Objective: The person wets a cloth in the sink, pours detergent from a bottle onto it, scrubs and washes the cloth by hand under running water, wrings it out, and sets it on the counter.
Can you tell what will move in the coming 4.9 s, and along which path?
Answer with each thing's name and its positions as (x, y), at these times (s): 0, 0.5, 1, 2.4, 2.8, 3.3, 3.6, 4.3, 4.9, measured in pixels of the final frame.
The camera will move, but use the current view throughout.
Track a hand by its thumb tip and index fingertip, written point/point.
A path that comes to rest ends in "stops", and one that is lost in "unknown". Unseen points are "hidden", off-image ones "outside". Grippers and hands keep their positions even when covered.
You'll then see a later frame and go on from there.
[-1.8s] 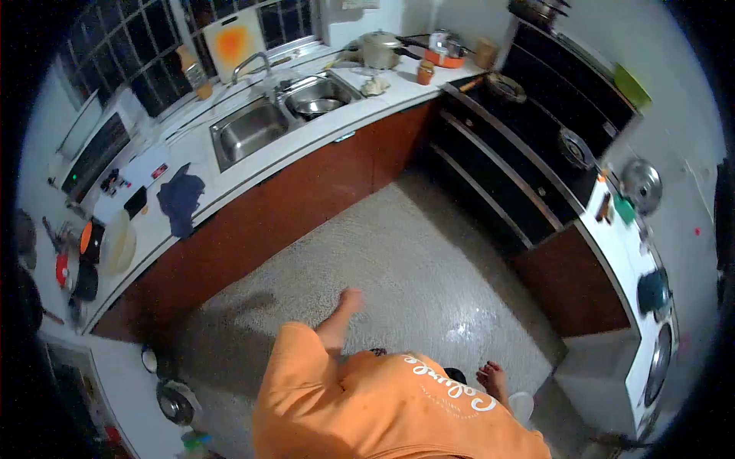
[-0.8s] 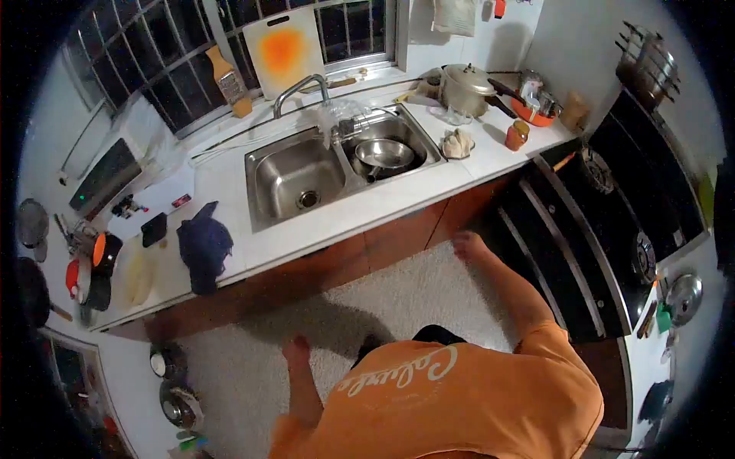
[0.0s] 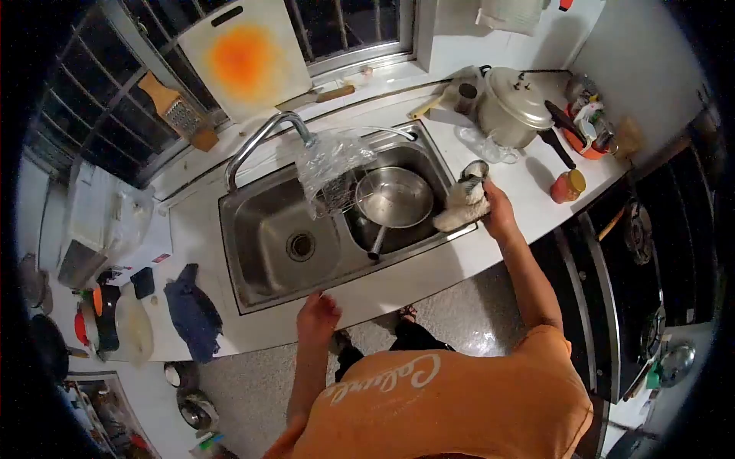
cream knitted dishcloth: (464, 203) (294, 254) (242, 251) (302, 230) (298, 235) (290, 238) (288, 240) (283, 245) (283, 243)
left hand: (314, 297)/(319, 292) (233, 251)/(263, 245) (200, 249)/(221, 233) (282, 219)/(278, 222) (287, 229)/(285, 233) (278, 243)/(276, 236) (284, 230)/(277, 224) (261, 231)/(270, 225) (254, 238)/(270, 228)
right hand: (488, 179)/(472, 179) (308, 225)/(312, 238) (269, 204)/(269, 180) (296, 218)/(290, 220) (301, 216)/(293, 221) (289, 223)/(278, 233) (283, 228)/(276, 227) (274, 215)/(278, 211) (276, 266)/(276, 240)

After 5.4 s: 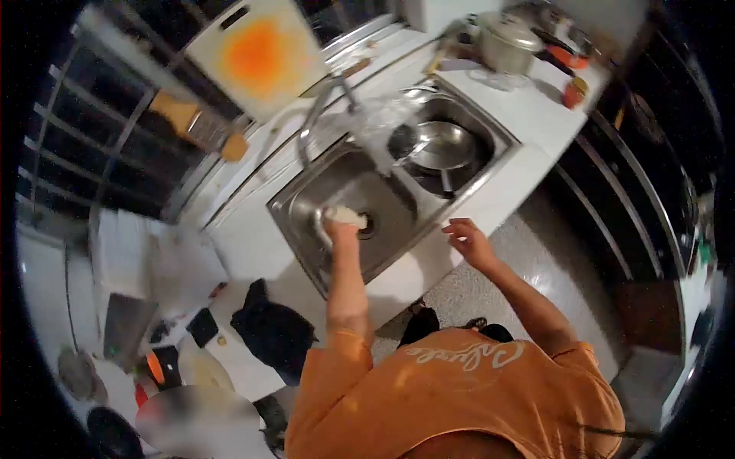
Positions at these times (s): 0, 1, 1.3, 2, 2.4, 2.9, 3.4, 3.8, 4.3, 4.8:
cream knitted dishcloth: (345, 216) (633, 281) (646, 323) (632, 363) (624, 373) (635, 398) (623, 430) (622, 436) (599, 423) (629, 382)
yellow detergent pump bottle: hidden (585, 437) (585, 437) (585, 437) (585, 437) (585, 437) (585, 437) (586, 436) (585, 452) (628, 441)
left hand: (356, 218)/(348, 218) (636, 270)/(638, 274) (649, 315)/(650, 320) (637, 358)/(635, 362) (629, 367)/(629, 370) (639, 393)/(639, 395) (628, 427)/(624, 425) (629, 432)/(626, 429) (605, 416)/(605, 413) (629, 380)/(632, 374)
right hand: (452, 242)/(446, 232) (607, 387)/(607, 382) (595, 434)/(593, 432) outside outside (592, 458)/(591, 458) (591, 450)/(591, 450) (588, 440)/(588, 440) (590, 456)/(592, 454) unknown

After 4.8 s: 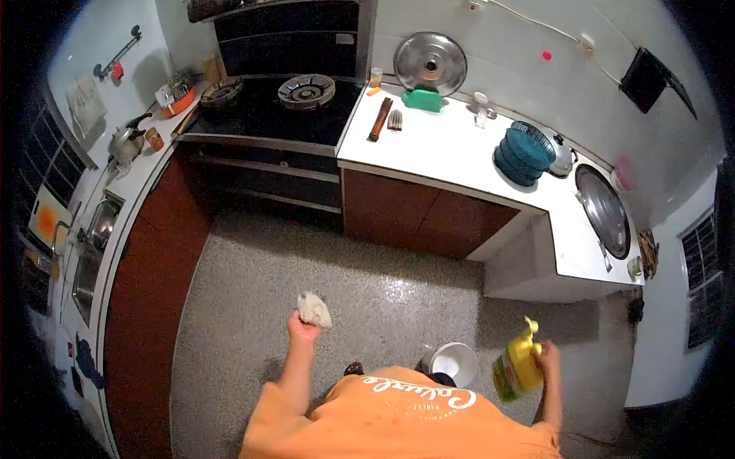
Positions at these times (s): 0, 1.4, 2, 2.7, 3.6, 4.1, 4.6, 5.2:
cream knitted dishcloth: (314, 310) (341, 108) (348, 101) (330, 111) (187, 212) (159, 216) (145, 206) (83, 238)
yellow detergent pump bottle: (518, 365) (385, 116) (385, 116) (385, 116) (280, 18) outside outside hidden
left hand: (300, 307)/(308, 298) (328, 106)/(341, 98) (335, 99)/(345, 92) (318, 109)/(328, 99) (177, 215)/(177, 209) (167, 213)/(158, 214) (144, 205)/(140, 208) (79, 241)/(80, 231)
right hand: (534, 354)/(542, 344) (379, 78)/(375, 63) (353, 80)/(351, 83) (391, 83)/(392, 78) outside outside outside (87, 235)/(77, 233)

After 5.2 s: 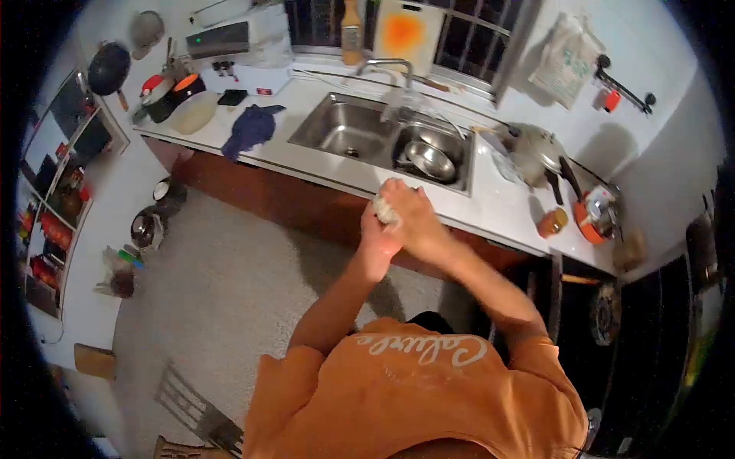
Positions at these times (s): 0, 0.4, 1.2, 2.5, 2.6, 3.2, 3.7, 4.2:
cream knitted dishcloth: (386, 211) (351, 152) (337, 114) (360, 125) (358, 132) (346, 124) (345, 111) (353, 113)
left hand: (379, 195)/(399, 185) (338, 144)/(353, 135) (325, 95)/(338, 100) (360, 118)/(354, 125) (361, 119)/(356, 127) (357, 114)/(355, 121) (345, 99)/(349, 106) (353, 108)/(356, 105)
right hand: (392, 226)/(390, 193) (337, 134)/(343, 123) (342, 105)/(344, 107) (356, 126)/(352, 127) (360, 126)/(354, 124) (360, 116)/(348, 112) (357, 113)/(362, 113) (368, 116)/(362, 116)

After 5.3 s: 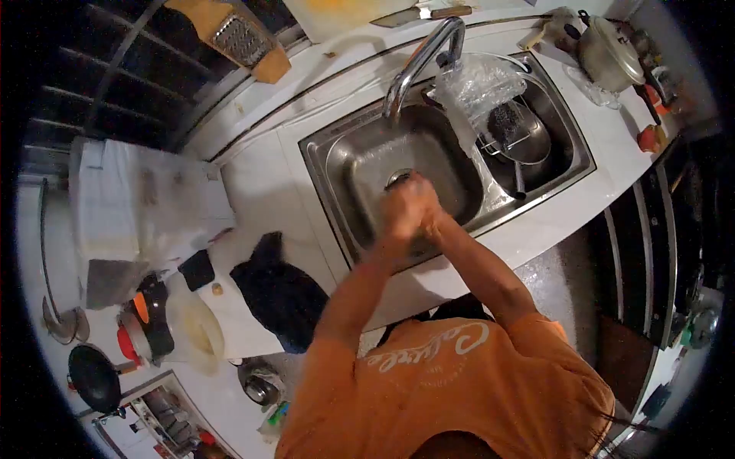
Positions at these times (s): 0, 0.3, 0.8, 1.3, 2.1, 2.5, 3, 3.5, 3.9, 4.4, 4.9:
cream knitted dishcloth: (405, 200) (402, 206) (372, 208) (413, 217) (396, 217) (382, 202) (416, 204) (400, 204) (394, 206) (370, 220) (425, 211)
left hand: (408, 180)/(397, 181) (406, 195)/(386, 164) (350, 173)/(343, 171) (427, 191)/(423, 193) (384, 183)/(385, 182) (390, 207)/(381, 190) (410, 193)/(401, 195) (401, 179)/(394, 185) (389, 175)/(382, 174) (371, 209)/(364, 195) (414, 197)/(399, 192)
right hand: (410, 175)/(395, 183) (419, 163)/(397, 168) (396, 220)/(395, 216) (416, 189)/(405, 194) (399, 186)/(386, 194) (386, 217)/(382, 192) (415, 179)/(404, 185) (407, 178)/(393, 182) (400, 179)/(386, 185) (382, 231)/(377, 203) (412, 175)/(395, 175)

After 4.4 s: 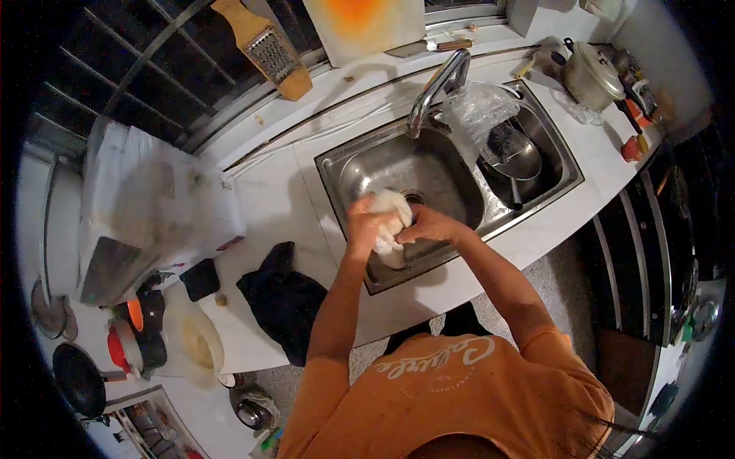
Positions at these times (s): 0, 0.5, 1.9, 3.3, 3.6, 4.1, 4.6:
cream knitted dishcloth: (389, 223) (434, 220) (410, 216) hidden (409, 225) (421, 225) (389, 196)
left hand: (392, 209)/(385, 198) (424, 207)/(410, 203) (407, 193)/(406, 188) (429, 198)/(416, 203) (399, 187)/(401, 192) (416, 221)/(416, 217) (371, 176)/(376, 173)
right hand: (399, 233)/(393, 210) (422, 188)/(407, 188) (425, 176)/(406, 181) (413, 195)/(412, 201) (415, 195)/(400, 199) (424, 193)/(413, 201) (402, 219)/(400, 214)

